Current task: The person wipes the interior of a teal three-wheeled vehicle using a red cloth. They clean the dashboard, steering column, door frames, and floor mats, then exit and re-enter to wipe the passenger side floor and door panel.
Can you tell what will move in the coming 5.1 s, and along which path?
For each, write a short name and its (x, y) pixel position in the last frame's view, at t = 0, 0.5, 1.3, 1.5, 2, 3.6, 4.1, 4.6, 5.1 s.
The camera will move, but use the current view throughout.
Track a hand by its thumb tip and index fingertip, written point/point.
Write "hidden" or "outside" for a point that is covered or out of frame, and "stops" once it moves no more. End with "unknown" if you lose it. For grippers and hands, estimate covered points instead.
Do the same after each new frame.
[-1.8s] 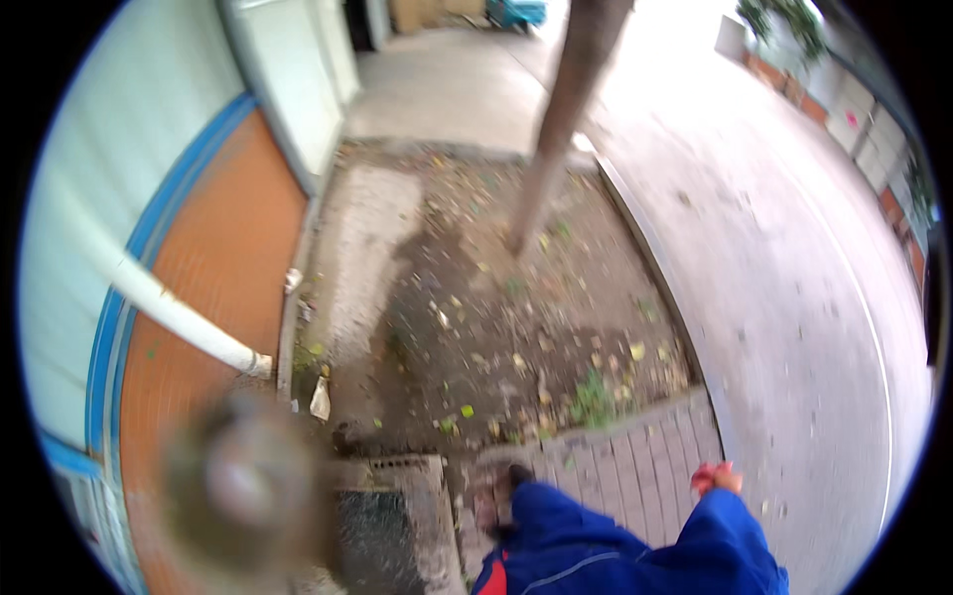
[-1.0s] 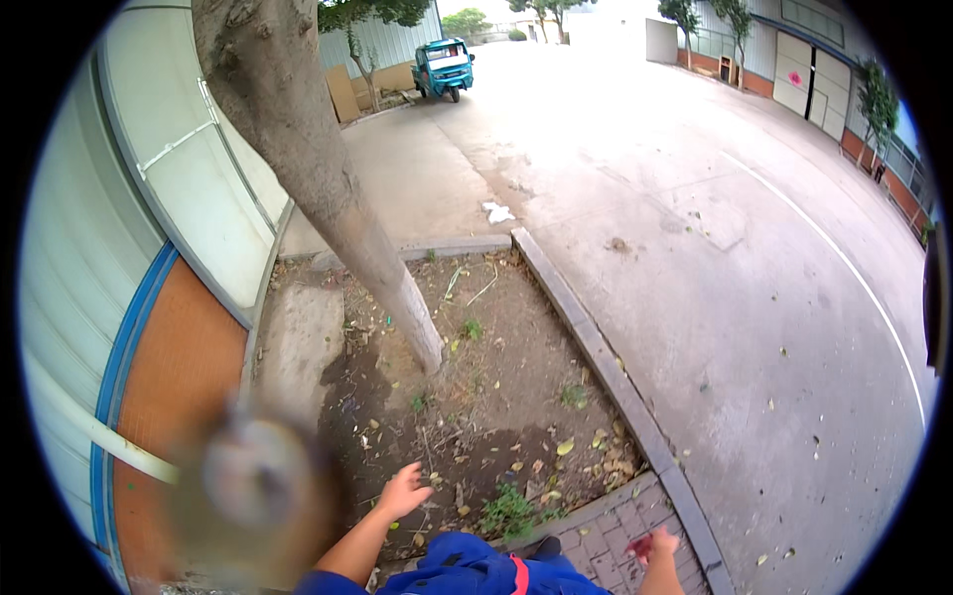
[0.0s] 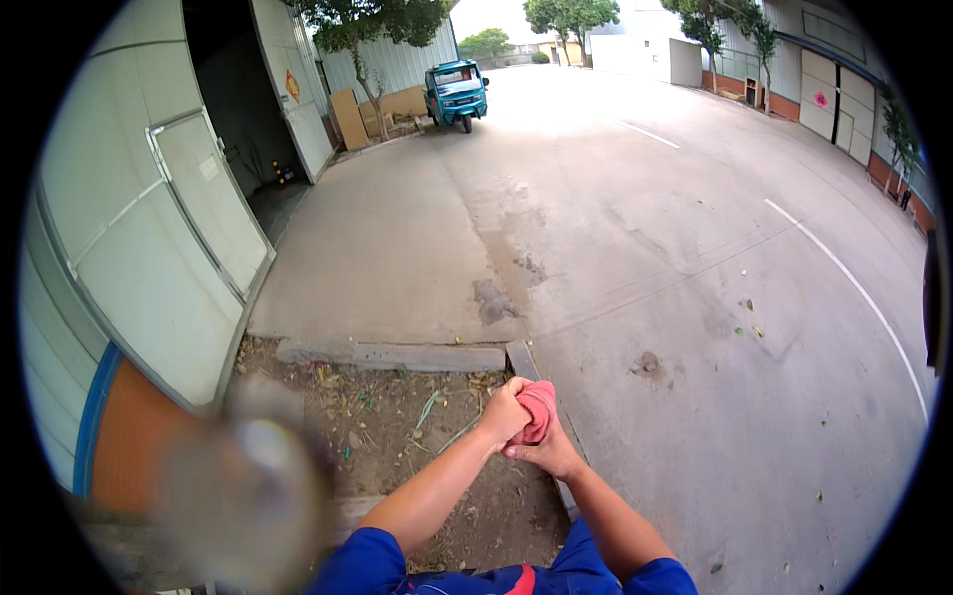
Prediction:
red cloth: (536, 411) (634, 256) (482, 235) (458, 233) (537, 255) (520, 143) (525, 113) (528, 92) (520, 95)
left hand: (540, 401)/(540, 389) (590, 214)/(616, 216) (523, 196)/(521, 181) (463, 239)/(463, 234) (542, 253)/(542, 254) (530, 143)/(527, 145) (534, 142)/(534, 143) (529, 92)/(526, 94) (515, 95)/(516, 95)
right hand: (512, 446)/(530, 394) (634, 254)/(632, 234) (531, 194)/(527, 193) (573, 196)/(566, 196) (677, 225)/(681, 229) (582, 126)/(585, 127) (567, 117)/(569, 118) (544, 99)/(544, 102) (522, 94)/(522, 95)

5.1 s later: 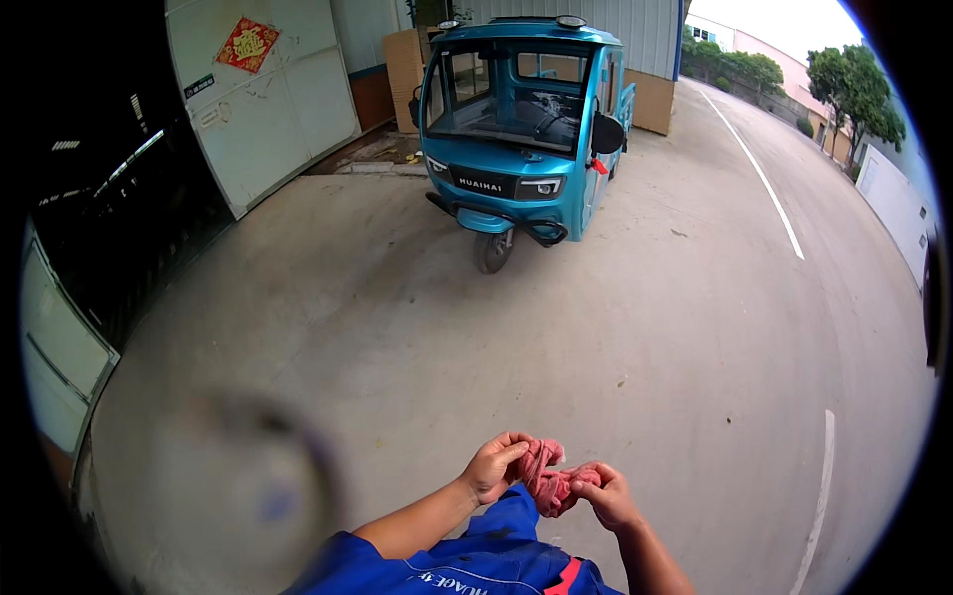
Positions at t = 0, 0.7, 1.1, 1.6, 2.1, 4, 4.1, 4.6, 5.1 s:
red cloth: (551, 479) (673, 264) (667, 215) (687, 182) (691, 167) (617, 158) (609, 164) (579, 148) (570, 152)
teal vehicle door with window (driver's door): (600, 149) (600, 149) (600, 149) (600, 149) (587, 148) (630, 159) stops
left hand: (529, 444)/(538, 442) (674, 253)/(670, 254) (661, 201)/(661, 205) (654, 153)/(645, 150) (614, 147)/(606, 141) (718, 186)/(722, 203) (708, 198)/(710, 212) (629, 162)/(623, 167) (616, 165)/(610, 173)
right hand: (574, 487)/(573, 481) (677, 253)/(669, 255) (668, 208)/(669, 216) (694, 177)/(691, 181) (693, 162)/(692, 166) (620, 156)/(621, 156) (614, 162)/(613, 162) (575, 142)/(572, 146) (565, 147)/(561, 155)

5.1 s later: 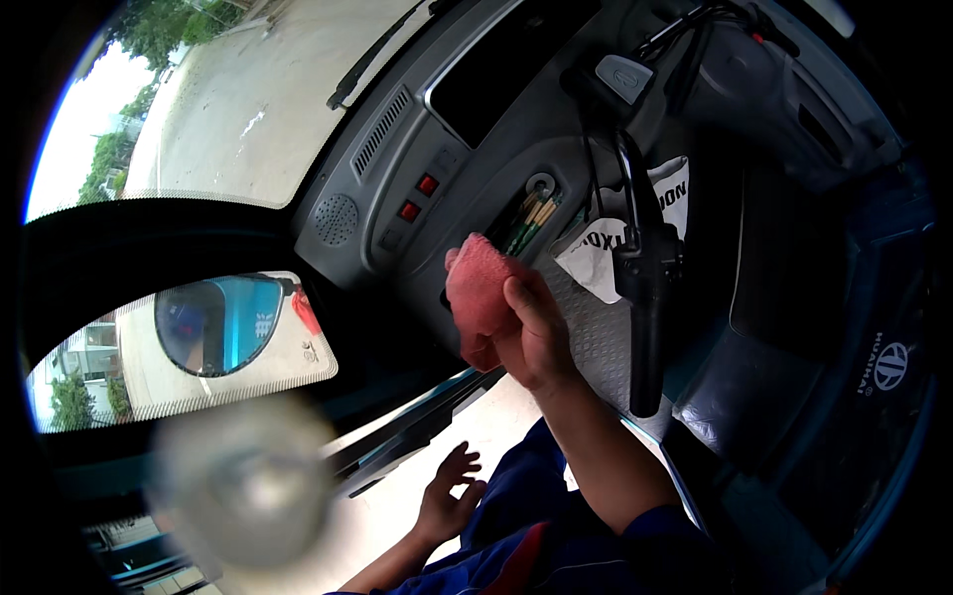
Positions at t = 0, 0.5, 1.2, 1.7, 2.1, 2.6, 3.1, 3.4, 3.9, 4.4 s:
red cloth: (479, 295) (489, 215) (532, 76) (534, 83) (630, 78) (667, 164) (629, 122) (623, 174) (668, 106) (667, 80)
left hand: (483, 484)/(464, 444) (503, 245)/(463, 207) (553, 129)/(550, 73) (532, 99)/(529, 69) (616, 102)/(629, 74) (679, 128)/(657, 144) (534, 54)/(536, 74) (518, 108)/(510, 103) (531, 159)/(537, 126) (545, 163)/(549, 128)
right hand: (520, 281)/(497, 260) (654, 323)/(661, 306) (693, 351)/(698, 333) (691, 351)/(695, 333) (695, 355)/(699, 337) (696, 283)/(707, 229) (613, 133)/(624, 134) (616, 188)/(630, 192) (650, 114)/(659, 99) (662, 88)/(664, 72)

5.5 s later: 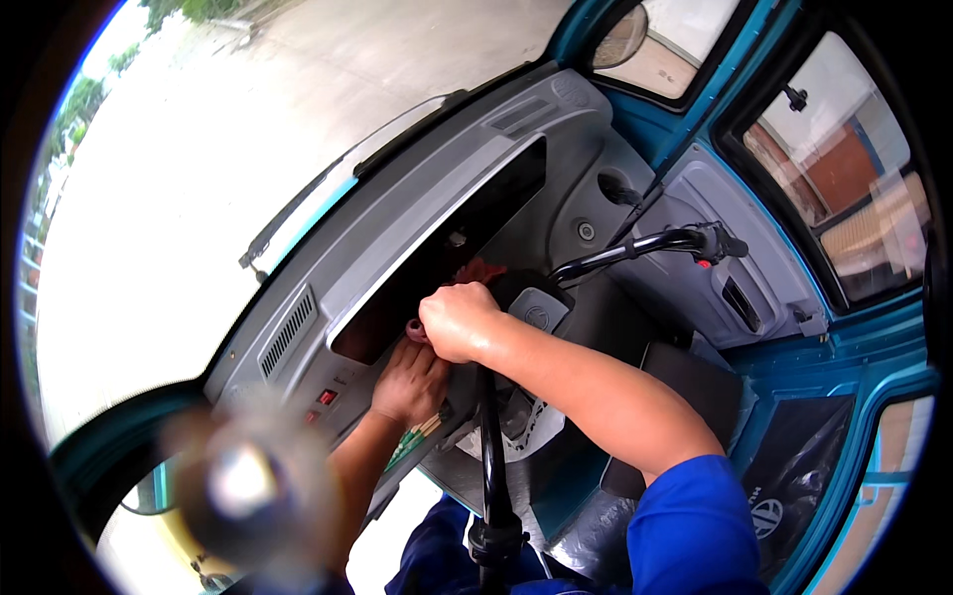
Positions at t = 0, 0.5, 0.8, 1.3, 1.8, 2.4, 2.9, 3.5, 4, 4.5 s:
red cloth: (465, 286) (545, 143) (379, 226) (467, 167) (309, 332) (225, 396) (271, 374) (477, 116) (519, 150) (515, 261)
left hand: (443, 376)/(448, 348) (439, 382)/(443, 349) (431, 384)/(434, 349) (450, 383)/(452, 352) (455, 380)/(456, 345) (471, 379)/(476, 347) (455, 389)/(462, 354) (421, 414)/(424, 384) (424, 419)/(426, 386) (425, 409)/(432, 379)
right hand: (431, 332)/(449, 324) (538, 137)/(537, 137) (355, 238)/(378, 244) (456, 162)/(473, 172) (277, 315)/(290, 290) (214, 438)/(214, 427) (289, 400)/(270, 398) (494, 145)/(475, 127) (521, 167)/(510, 159) (479, 273)/(491, 265)

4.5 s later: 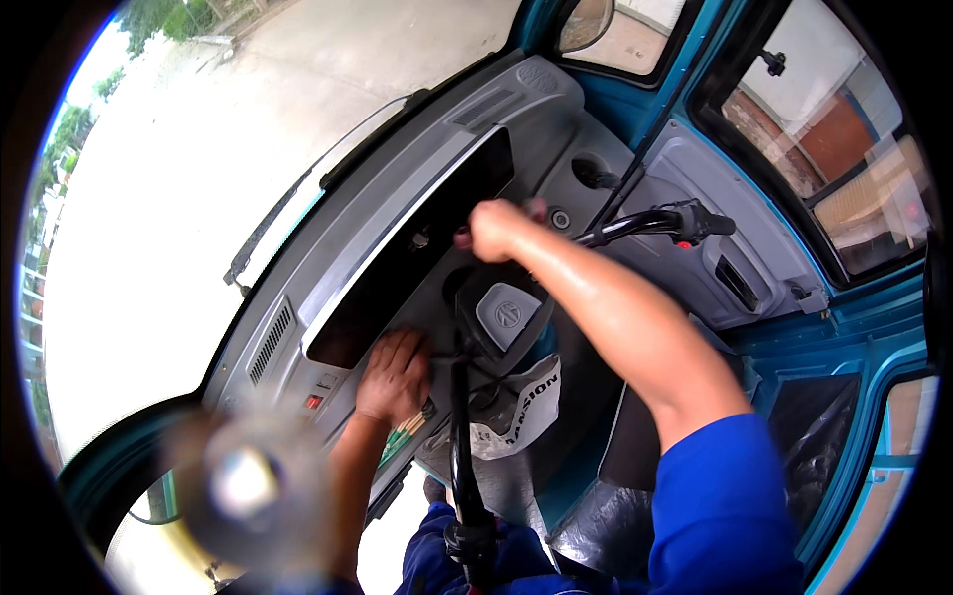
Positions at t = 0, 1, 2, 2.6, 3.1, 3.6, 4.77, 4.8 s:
red cloth: (499, 226) (627, 163) (600, 127) (735, 210) (719, 186) (821, 243) hidden (817, 11)
left hand: (416, 377)/(420, 346) (407, 380)/(413, 347) (418, 386)/(420, 358) (400, 393)/(409, 365) (403, 391)/(414, 366) (403, 396)/(416, 373) (427, 372)/(429, 342) (420, 377)/(420, 348)
right hand: (463, 240)/(476, 232) (618, 166)/(613, 165) (597, 135)/(599, 130) (727, 218)/(733, 204) (714, 203)/(720, 190) (814, 248)/(824, 235) (807, 23)/outside (794, 16)/outside

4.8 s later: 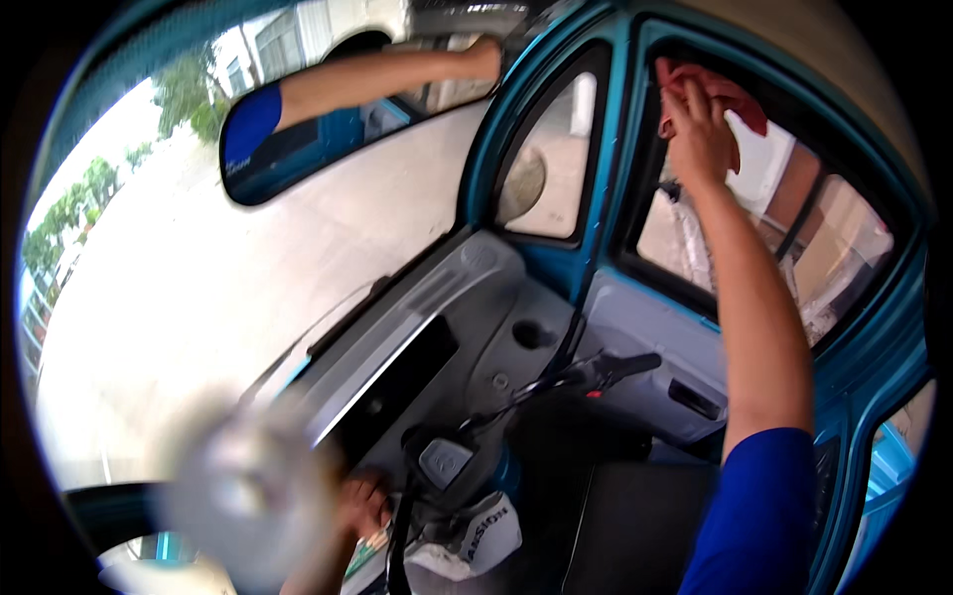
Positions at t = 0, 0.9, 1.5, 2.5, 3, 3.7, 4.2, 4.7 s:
red cloth: (710, 101) (491, 410) (469, 492) outside outside outside outside outside
left hand: (393, 505)/(393, 482) (381, 501)/(383, 479) (382, 491)/(385, 471) outside outside unknown
right hand: (690, 123)/(676, 93) (502, 421)/(498, 408) (482, 502)/(473, 499) outside outside outside outside outside

